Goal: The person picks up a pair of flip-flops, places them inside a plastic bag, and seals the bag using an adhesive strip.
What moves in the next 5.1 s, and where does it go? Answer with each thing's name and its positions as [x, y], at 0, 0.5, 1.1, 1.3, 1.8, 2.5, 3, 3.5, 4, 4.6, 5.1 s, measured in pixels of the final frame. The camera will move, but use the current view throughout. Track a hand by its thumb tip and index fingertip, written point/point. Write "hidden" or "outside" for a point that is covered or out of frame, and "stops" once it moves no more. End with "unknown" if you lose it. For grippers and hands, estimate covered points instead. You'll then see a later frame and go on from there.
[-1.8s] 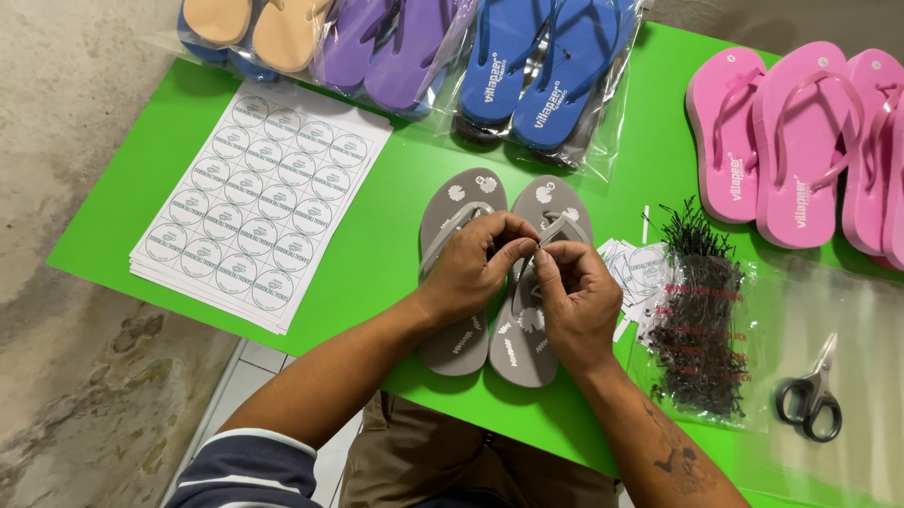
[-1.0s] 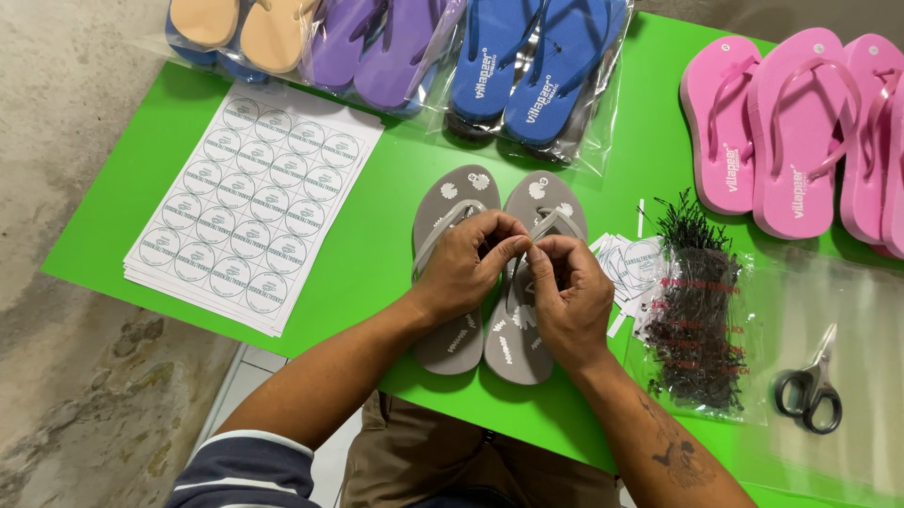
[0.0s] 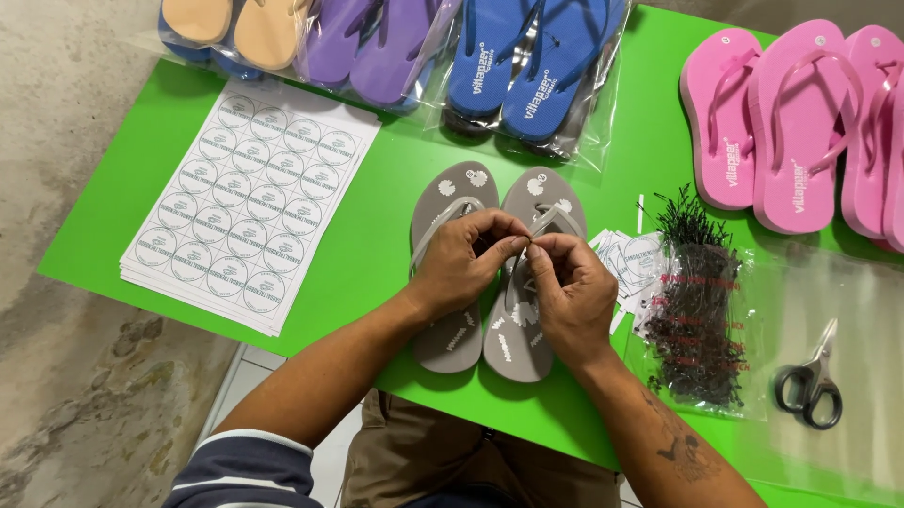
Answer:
pair of grey Daisy flip-flops: [494, 272] [494, 272] [496, 271] [497, 270] [489, 264] [513, 126] [504, 128] stops
clear plastic bag with white header strip: [839, 356] [839, 356] [839, 356] [839, 356] [839, 356] [839, 356] [839, 356] [839, 356] [839, 356] [839, 356] [849, 376]
black-handled scissors: [814, 377] [814, 377] [814, 377] [814, 377] [814, 377] [814, 377] [814, 377] [814, 377] [829, 383] [899, 398] outside
left hand: [527, 235]/[529, 232] [526, 234]/[524, 235] [526, 235]/[522, 237] [522, 224]/[523, 222] [508, 258]/[524, 227] [528, 110]/[542, 64] [639, 280]/[645, 240] [702, 408]/[732, 361] [761, 431]/[748, 367] [789, 322]/[768, 262] [770, 324]/[761, 260]
right hand: [531, 245]/[529, 246] [532, 245]/[531, 246] [528, 246]/[527, 247] [537, 243]/[534, 241] [590, 256]/[587, 250] [600, 283]/[601, 274] [650, 273]/[654, 257] [863, 305]/[890, 359] [837, 341]/[840, 363] [821, 319]/[882, 325] [825, 320]/[884, 327]

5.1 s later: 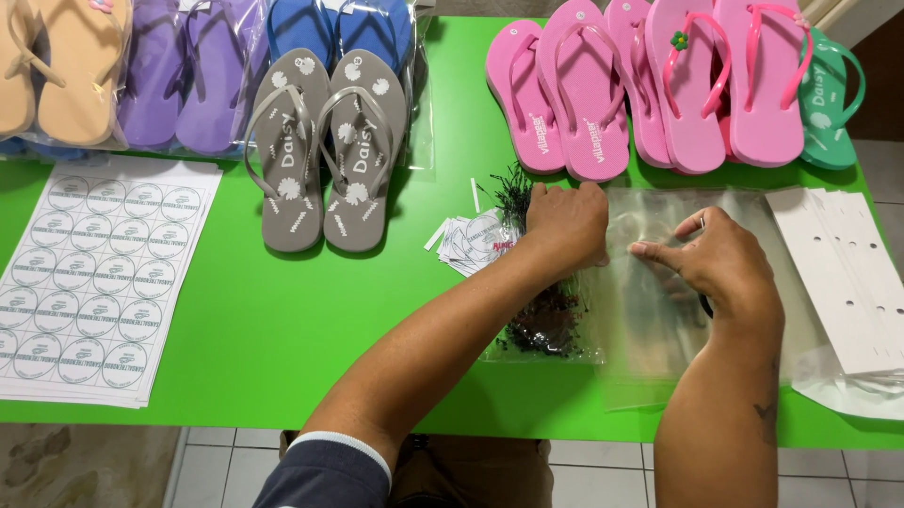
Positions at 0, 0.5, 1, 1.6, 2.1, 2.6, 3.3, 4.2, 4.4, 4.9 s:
clear plastic bag with white header strip: [713, 292] [707, 292] [695, 287] [707, 240] [422, 285] [370, 314] [388, 318] [271, 324] [275, 322] [287, 329]
black-handled scissors: [705, 301] [704, 301] [708, 299] [687, 295] [671, 292] [627, 288] stops
left hand: [607, 264]/[586, 210] [605, 242]/[609, 213] [621, 219]/[622, 182] [608, 119]/[621, 117] [335, 167]/[341, 167] [361, 254]/[388, 249] [202, 236]/[208, 224] [362, 342]/[352, 299] [362, 337]/[356, 298] [269, 175]/[222, 172]
right hand: [628, 247]/[679, 241] [629, 245]/[679, 243] [649, 229]/[691, 237] outside/[857, 225] [677, 206]/[684, 223] [547, 231]/[618, 146] [542, 230]/[536, 225] [395, 265]/[405, 247] [404, 269]/[418, 236] [381, 269]/[399, 232]

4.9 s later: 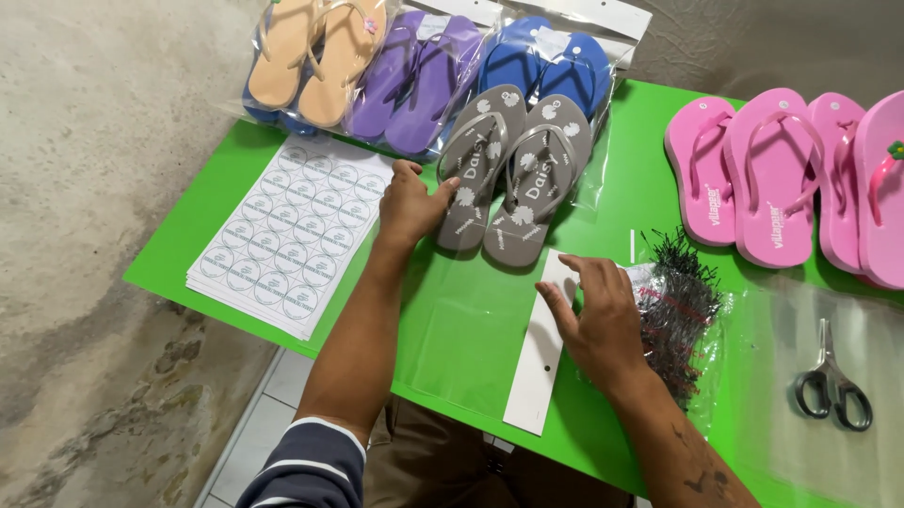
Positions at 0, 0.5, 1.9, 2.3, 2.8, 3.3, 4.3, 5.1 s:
pair of grey Daisy flip-flops: [508, 172] [510, 172] [621, 173] [618, 171] [619, 170] [626, 169] [644, 297] [766, 238]
left hand: [456, 184]/[418, 173] [459, 190]/[450, 198] [560, 254]/[545, 240] [571, 255]/[550, 227] [570, 257]/[549, 234] [570, 261]/[554, 240] [533, 325]/[542, 297] [576, 326]/[561, 300]
right hand: [542, 287]/[564, 259] [531, 228]/[552, 215] [644, 251]/[651, 245] [639, 250]/[644, 246] [640, 250]/[643, 244] [670, 244]/[667, 242] [735, 261]/[722, 278] [879, 240]/[871, 213]

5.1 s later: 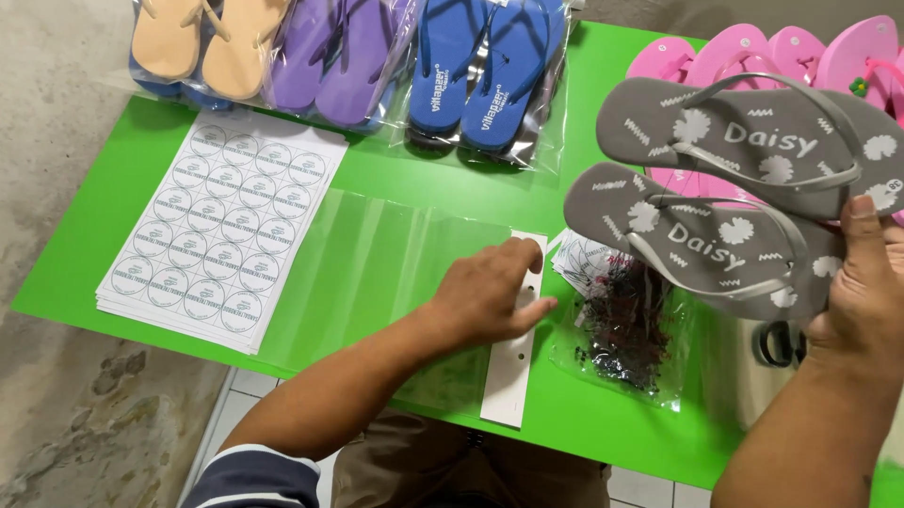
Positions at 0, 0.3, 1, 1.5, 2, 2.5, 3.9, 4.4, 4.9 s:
pair of grey Daisy flip-flops: [737, 190] [734, 193] [735, 191] [657, 278] [666, 267] [637, 275] [516, 336] [510, 330] [507, 336]
clear plastic bag with white header strip: [403, 303] [404, 305] [406, 302] [396, 288] [402, 293] [412, 306] [419, 281] [409, 267] [410, 271]
left hand: [551, 304]/[534, 277] [551, 354]/[558, 313] [510, 299]/[540, 259] [487, 251]/[500, 183] [493, 272]/[524, 199] [513, 274]/[532, 195] [495, 297]/[502, 220] [480, 277]/[479, 216] [448, 367]/[424, 314]
right hand: [864, 192]/[851, 161] [863, 195]/[856, 161] [872, 195]/[861, 175] [749, 235]/[727, 240] [738, 217]/[730, 233] [728, 232]/[713, 259] [603, 318]/[591, 357] [573, 343]/[553, 343] [577, 343]/[547, 344]

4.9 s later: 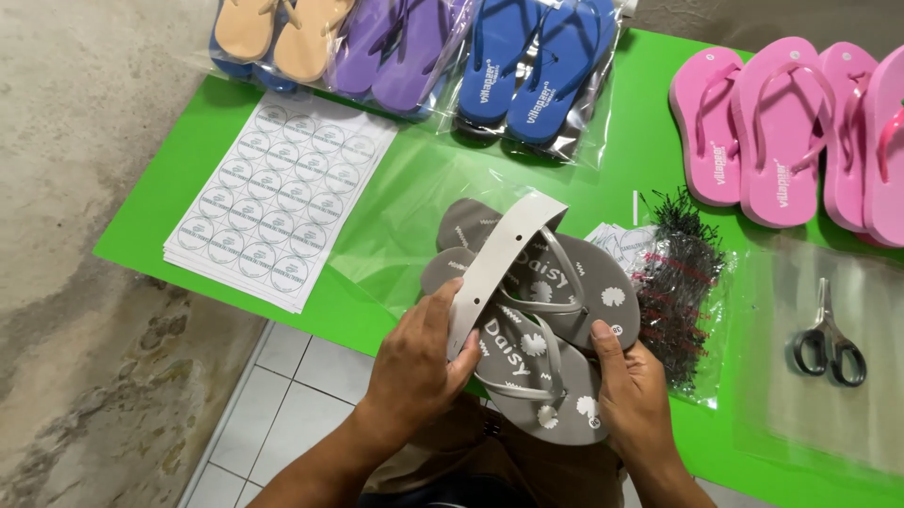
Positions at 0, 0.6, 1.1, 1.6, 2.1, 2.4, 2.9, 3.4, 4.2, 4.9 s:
pair of grey Daisy flip-flops: [534, 313] [519, 323] [496, 308] [478, 274] [473, 263] [470, 261] [465, 255] [458, 246] [457, 245] [465, 241]
clear plastic bag with white header strip: [445, 247] [465, 245] [451, 252] [449, 254] [465, 256] [464, 259] [457, 257] [463, 262] [467, 260] [468, 255]
left hand: [475, 336]/[458, 283] [477, 360]/[479, 344] [453, 351]/[456, 331] [463, 373]/[463, 356] [478, 393]/[481, 378] [489, 392]/[488, 380] [526, 331]/[524, 334] [492, 374]/[504, 365] [465, 371]/[469, 351] [457, 369]/[473, 344]
right hand: [602, 323]/[572, 325] [598, 354]/[592, 367] [532, 380]/[524, 358] [502, 388]/[498, 380] [511, 360]/[493, 369] [505, 351]/[494, 401] [541, 346]/[560, 335] [535, 345]/[544, 319] [524, 365]/[541, 382] [519, 335]/[522, 316]

